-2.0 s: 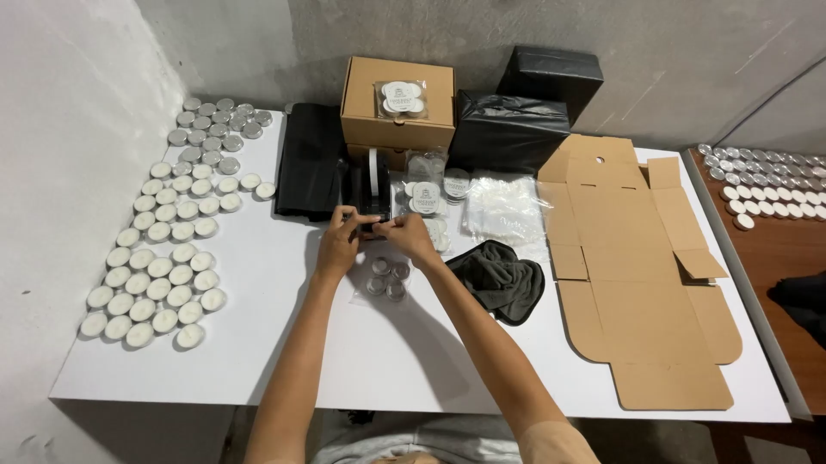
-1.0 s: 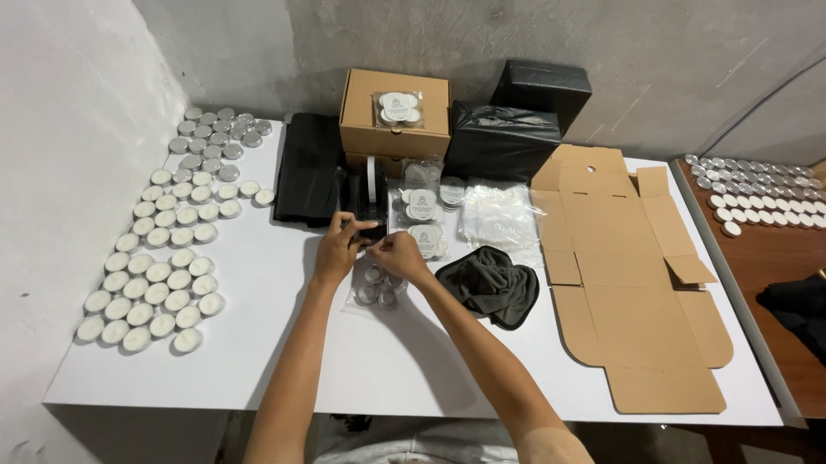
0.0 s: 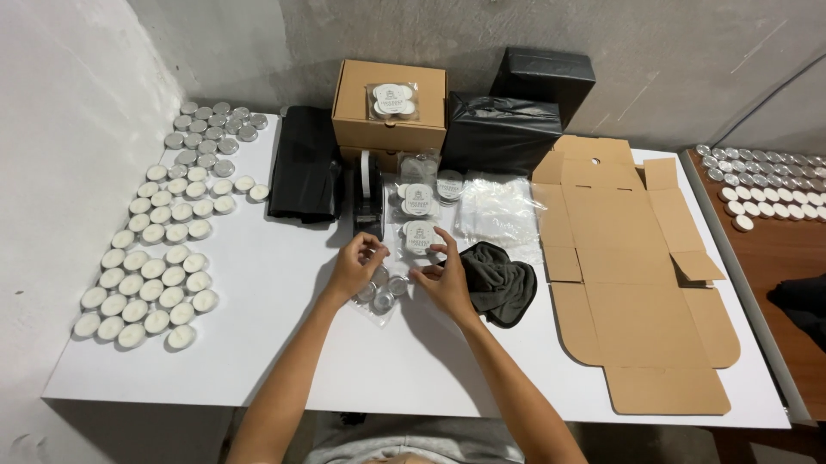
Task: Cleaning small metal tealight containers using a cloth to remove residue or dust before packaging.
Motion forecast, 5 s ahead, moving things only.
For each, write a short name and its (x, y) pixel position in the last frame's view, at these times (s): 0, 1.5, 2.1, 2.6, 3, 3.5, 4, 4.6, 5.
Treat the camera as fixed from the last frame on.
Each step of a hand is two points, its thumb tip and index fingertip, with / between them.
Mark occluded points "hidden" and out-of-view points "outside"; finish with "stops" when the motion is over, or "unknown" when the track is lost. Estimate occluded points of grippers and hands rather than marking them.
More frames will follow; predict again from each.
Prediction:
clear bag of tealights: (382, 291) (406, 292) (408, 286) (411, 285) stops
left hand: (388, 250)/(381, 246) (388, 280)/(392, 276) (400, 288)/(401, 284) (404, 291)/(404, 286) (407, 291)/(403, 288) (397, 289)/(411, 283) (399, 291)/(412, 285) (403, 290)/(405, 288) (405, 289)/(405, 289)
right hand: (412, 273)/(437, 229) (409, 313)/(416, 256) (418, 304)/(422, 264) (425, 281)/(420, 272) (420, 285)/(431, 258) (415, 287)/(430, 255) (421, 276)/(434, 257) (418, 309)/(415, 282) (421, 313)/(420, 288)

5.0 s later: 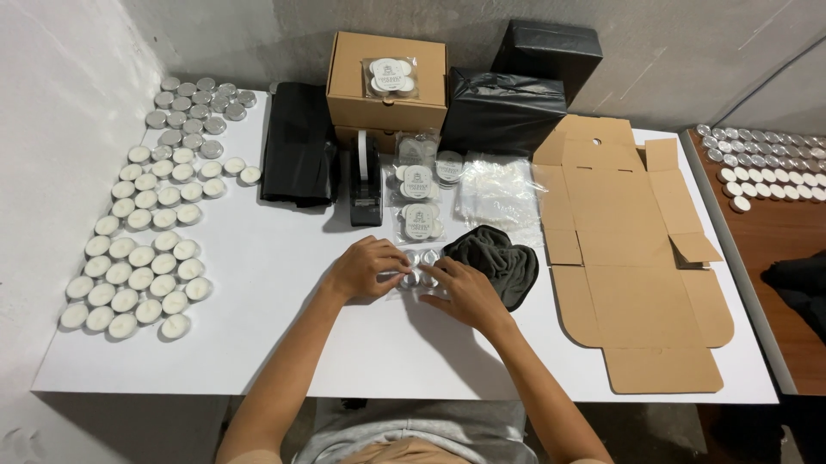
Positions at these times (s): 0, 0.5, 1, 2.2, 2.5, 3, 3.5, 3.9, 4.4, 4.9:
clear bag of tealights: (418, 273) (415, 270) (419, 272) (428, 220) stops
dark grey and yellow cloth: (498, 266) (498, 266) (498, 266) (498, 266) (498, 266) (498, 266) (498, 266) (488, 266) (541, 268) (553, 271)
left hand: (407, 275)/(407, 275) (401, 266)/(401, 251) (406, 285)/(408, 263) (355, 218)/(361, 233) (371, 225)/(372, 239) (384, 238)/(383, 243) (391, 242)/(392, 238) (397, 247)/(397, 241) stops
right hand: (423, 298)/(422, 273) (425, 281)/(431, 245) (432, 285)/(433, 268) (428, 243)/(438, 200) (424, 241)/(435, 207) (423, 241)/(430, 210) (422, 245)/(442, 207) (453, 256)/(470, 223) (524, 267)/(534, 244) (542, 208)/(564, 195)

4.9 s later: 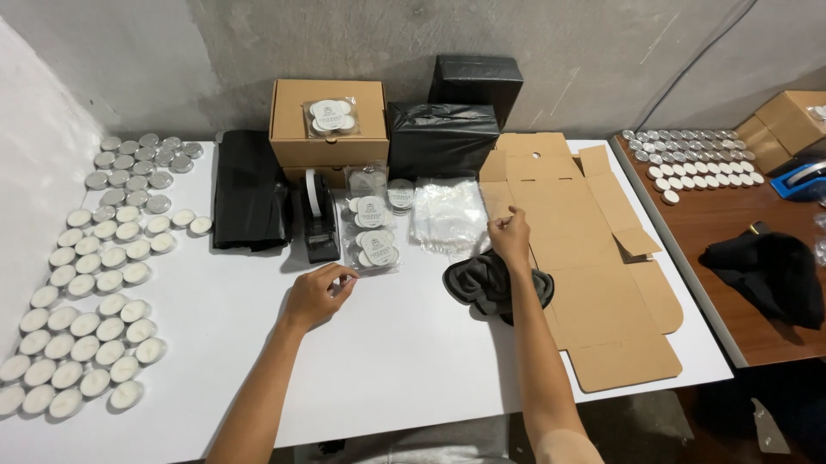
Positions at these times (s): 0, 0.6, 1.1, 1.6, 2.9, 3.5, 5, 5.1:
dark grey and yellow cloth: (497, 284) (497, 284) (497, 284) (497, 284) (497, 284) (502, 280) (474, 292) (473, 293)
empty clear plastic bag: (480, 227) (419, 268) (397, 305) (418, 307) stops
white tealight in metal cup: (125, 396) (125, 396) (125, 396) (125, 396) (335, 291) (412, 282) (444, 265) (444, 267)
left hand: (353, 281)/(355, 279) (352, 277)/(352, 276) (354, 281)/(349, 285) (257, 257)/(242, 268) (345, 299)/(339, 280) (418, 295)/(416, 273) (451, 273)/(444, 255) (448, 276)/(442, 259)
right hand: (493, 225)/(511, 210) (438, 269)/(432, 243) (398, 301)/(414, 277) (410, 302)/(406, 284) (419, 284)/(416, 279) (464, 278)/(473, 247) (456, 258)/(450, 251) (455, 259)/(450, 255)

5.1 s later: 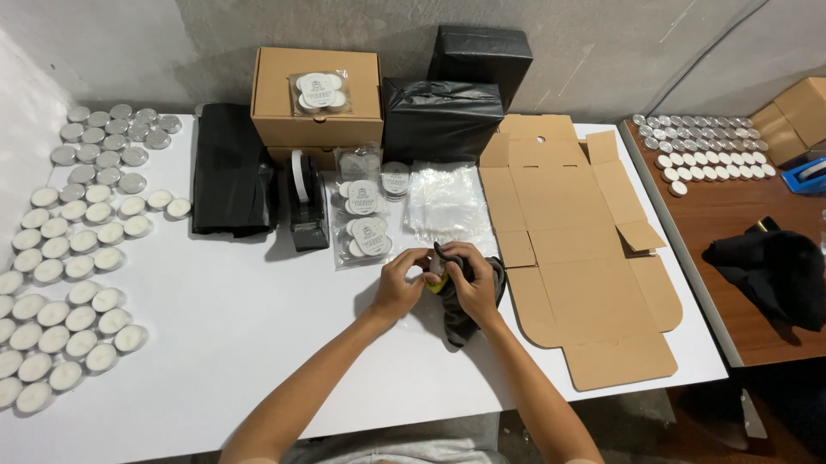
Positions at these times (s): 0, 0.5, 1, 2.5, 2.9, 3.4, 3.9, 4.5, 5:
dark grey and yellow cloth: (465, 298) (471, 279) (470, 283) (457, 296) stops
left hand: (440, 273)/(434, 254) (450, 288)/(445, 262) (444, 289)/(439, 264) (432, 269)/(429, 252) (426, 265)/(426, 249) (430, 270)/(428, 251) (429, 269)/(428, 250) stops
right hand: (447, 256)/(443, 251) (502, 234)/(489, 234) (499, 236)/(492, 236) (445, 250)/(449, 238) (436, 260)/(429, 241) (441, 253)/(432, 248) (436, 259)/(427, 255) (436, 257)/(428, 238) (431, 259)/(423, 257)

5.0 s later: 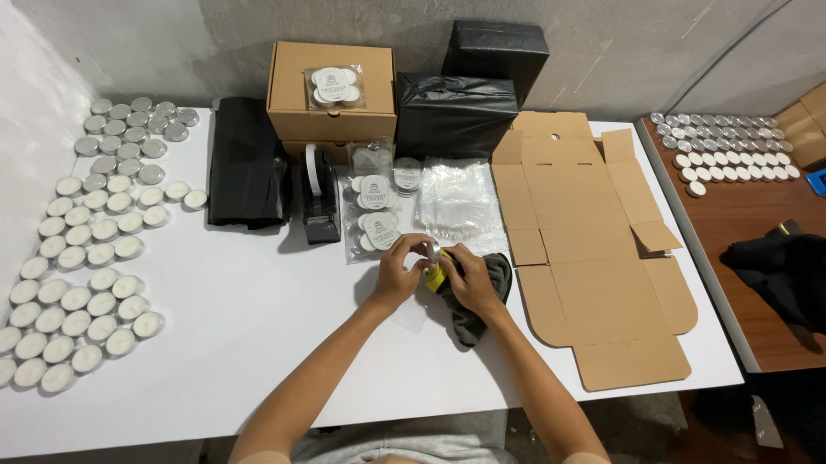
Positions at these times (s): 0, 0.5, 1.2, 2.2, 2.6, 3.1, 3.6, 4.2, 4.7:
right hand: (442, 254)/(434, 252) (439, 264)/(442, 262) (437, 263)/(430, 260) (448, 251)/(442, 237) (451, 252)/(441, 246) (437, 260)/(430, 257) (443, 254)/(437, 251) stops

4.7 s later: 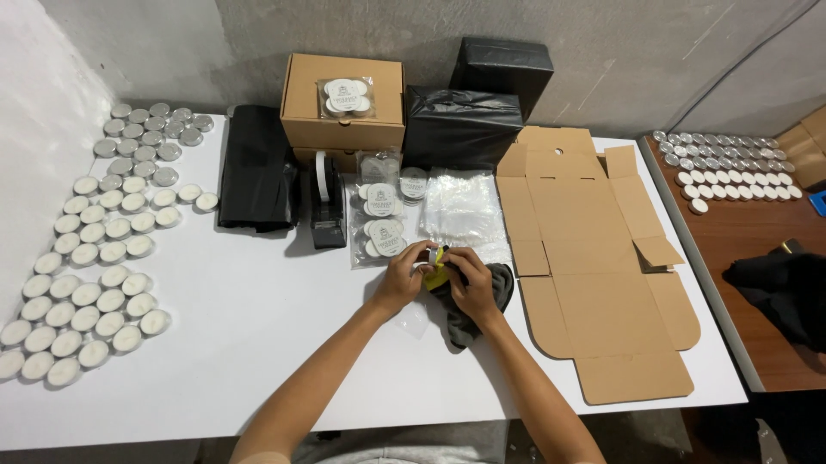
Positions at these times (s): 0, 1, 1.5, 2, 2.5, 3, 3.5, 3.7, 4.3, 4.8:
right hand: (447, 260)/(441, 260) (443, 268)/(434, 266) (454, 257)/(454, 245) (456, 252)/(447, 248) (445, 267)/(446, 256) (450, 260)/(445, 247) (454, 256)/(447, 250) (443, 271)/(438, 268) (458, 258)/(450, 250) (459, 256)/(450, 250)

